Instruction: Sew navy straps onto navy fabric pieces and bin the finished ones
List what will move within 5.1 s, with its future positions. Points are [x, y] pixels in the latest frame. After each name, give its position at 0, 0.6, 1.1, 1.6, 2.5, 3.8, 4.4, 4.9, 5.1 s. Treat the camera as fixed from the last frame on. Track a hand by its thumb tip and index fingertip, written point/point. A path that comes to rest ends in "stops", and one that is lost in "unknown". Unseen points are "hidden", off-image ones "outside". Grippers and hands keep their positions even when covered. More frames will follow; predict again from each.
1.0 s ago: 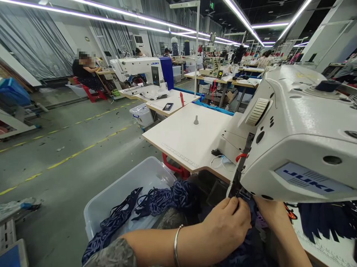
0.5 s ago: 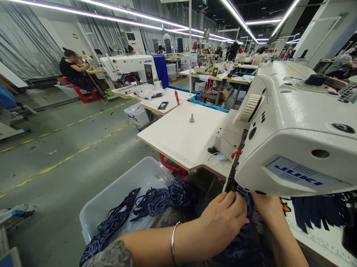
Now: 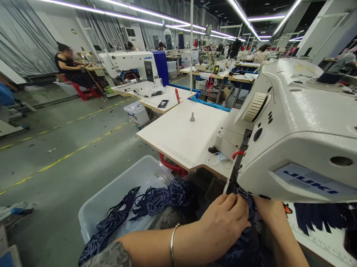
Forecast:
navy patterned fabric garment: [248, 237] [231, 219] [215, 213] [232, 243] [236, 264] outside outside outside outside
navy strap: hidden hidden hidden outside [239, 233] [251, 235] [269, 242] [274, 252] [264, 232]
left hand: [252, 226]/[246, 204] [215, 199]/[214, 195] [178, 180]/[173, 181] [189, 178]/[185, 179] [231, 231]/[232, 237] [248, 244]/[249, 239] [243, 238]/[245, 230] [247, 243]/[251, 238] [245, 240]/[244, 234]
right hand: [246, 182]/[240, 172] [249, 184]/[241, 178] [298, 197]/[278, 192] outside/[333, 241] [244, 231]/[236, 229] [260, 236]/[258, 231] [253, 241]/[253, 241] [252, 242]/[252, 244] [251, 235]/[249, 229]

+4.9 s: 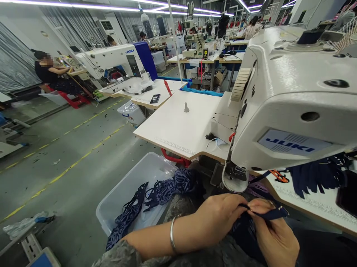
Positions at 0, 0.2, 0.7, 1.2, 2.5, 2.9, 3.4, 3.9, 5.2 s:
navy patterned fabric garment: [245, 234] [246, 233] [241, 217] [243, 214] [240, 214] [237, 218] [248, 216] [241, 211] [244, 230]
navy strap: [269, 214] [261, 201] [252, 176] hidden hidden hidden hidden hidden hidden
left hand: [245, 211]/[249, 207] [244, 209]/[242, 204] [229, 200]/[244, 195] [235, 194]/[243, 185] [239, 192]/[240, 177] [238, 193]/[237, 176] [239, 191]/[241, 177] [203, 192]/[204, 196] [235, 219]/[228, 219]
right hand: [250, 210]/[250, 212] [249, 204]/[248, 200] [243, 180]/[246, 177] [247, 169]/[246, 173] [247, 163]/[239, 163] [250, 172]/[248, 173] unknown

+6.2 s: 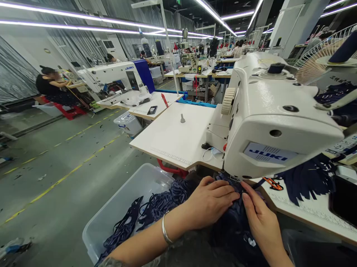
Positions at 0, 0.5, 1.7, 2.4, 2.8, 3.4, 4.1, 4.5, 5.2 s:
navy patterned fabric garment: [234, 222] [240, 222] [240, 221] [245, 222] [241, 221] [243, 222] [242, 220] [242, 221] [245, 213]
left hand: [233, 203]/[241, 197] [234, 194]/[235, 187] [235, 194]/[232, 184] [250, 216]/[237, 186] [231, 206]/[239, 191] [232, 202]/[237, 186] [232, 200]/[236, 186] [232, 200]/[236, 186] [228, 196]/[233, 185]
right hand: [244, 196]/[241, 184] [241, 179]/[244, 184] [239, 181]/[244, 191] [241, 179]/[246, 185] [241, 181]/[244, 181] [241, 181]/[241, 183] [241, 178]/[240, 183] [241, 179]/[241, 182] [270, 188]/[262, 188]

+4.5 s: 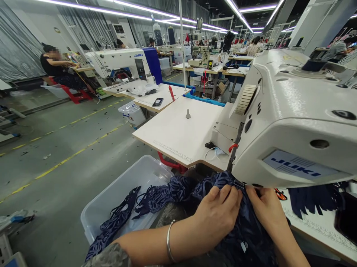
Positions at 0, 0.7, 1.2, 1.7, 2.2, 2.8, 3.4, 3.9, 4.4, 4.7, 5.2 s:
navy patterned fabric garment: [243, 228] [247, 220] [262, 231] [248, 245] [243, 233] [247, 241] [238, 234] [240, 233] [239, 235] [242, 235] [242, 233]
navy strap: hidden hidden hidden [289, 178] [301, 196] [252, 188] [251, 190] [253, 189] hidden hidden hidden
left hand: [235, 206]/[240, 192] [231, 201]/[237, 190] outside/[250, 203] [247, 211]/[230, 220] [241, 202]/[239, 197] [245, 206]/[247, 200] [240, 212]/[244, 203] [240, 213]/[246, 203] [243, 211]/[241, 195] [245, 209]/[241, 192] [244, 209]/[241, 192]
right hand: [246, 185]/[244, 187] [276, 198]/[265, 196] [296, 240]/[282, 231] [284, 177]/[288, 183] [302, 193]/[294, 198] [250, 187]/[251, 192] [245, 188]/[245, 189] [246, 188]/[245, 188] [244, 177]/[241, 167] [242, 173]/[238, 167] [239, 173]/[236, 168]

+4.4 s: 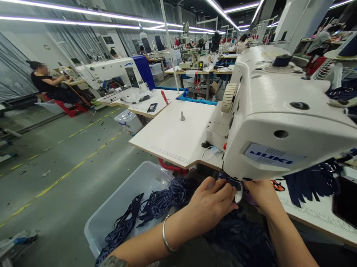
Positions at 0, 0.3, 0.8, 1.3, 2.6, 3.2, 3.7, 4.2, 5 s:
navy patterned fabric garment: [237, 230] [241, 230] [240, 228] [238, 227] [241, 227] [241, 227] [241, 230] [226, 225] [241, 223]
left hand: [239, 206]/[237, 191] [241, 204]/[236, 188] [241, 204]/[236, 188] [238, 207]/[232, 187] [240, 205]/[238, 188] [238, 205]/[235, 187] [240, 206]/[244, 190] [220, 199]/[212, 207] [234, 200]/[237, 186]
right hand: [239, 173]/[236, 163] [237, 170]/[233, 164] [235, 169]/[231, 165] [234, 168]/[231, 161] [236, 171]/[232, 166] [244, 188]/[243, 190] [242, 207]/[237, 202] [236, 197]/[232, 191] [242, 179]/[247, 187]

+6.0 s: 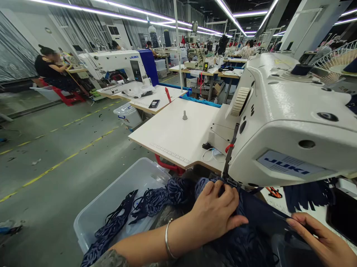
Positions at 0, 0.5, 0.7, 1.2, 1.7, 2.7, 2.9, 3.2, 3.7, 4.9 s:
navy patterned fabric garment: [248, 226] [256, 228] [243, 221] [234, 231] [234, 230] [234, 230] [233, 229] [235, 228] [236, 232] [220, 216]
left hand: [249, 224]/[237, 191] [253, 242]/[244, 200] [218, 199]/[220, 188] [221, 201]/[236, 196] [222, 200]/[234, 196] [223, 202]/[233, 195] [224, 203]/[233, 195] [220, 200]/[231, 194] [221, 202]/[234, 195] [170, 191]/[160, 198]
right hand: [288, 224]/[292, 222] [306, 218]/[310, 233] [286, 205]/[282, 201] [246, 196]/[244, 190] [243, 191]/[237, 184] [243, 189]/[237, 188] [242, 189]/[236, 187] [242, 189]/[236, 189] [246, 188]/[244, 185] unknown

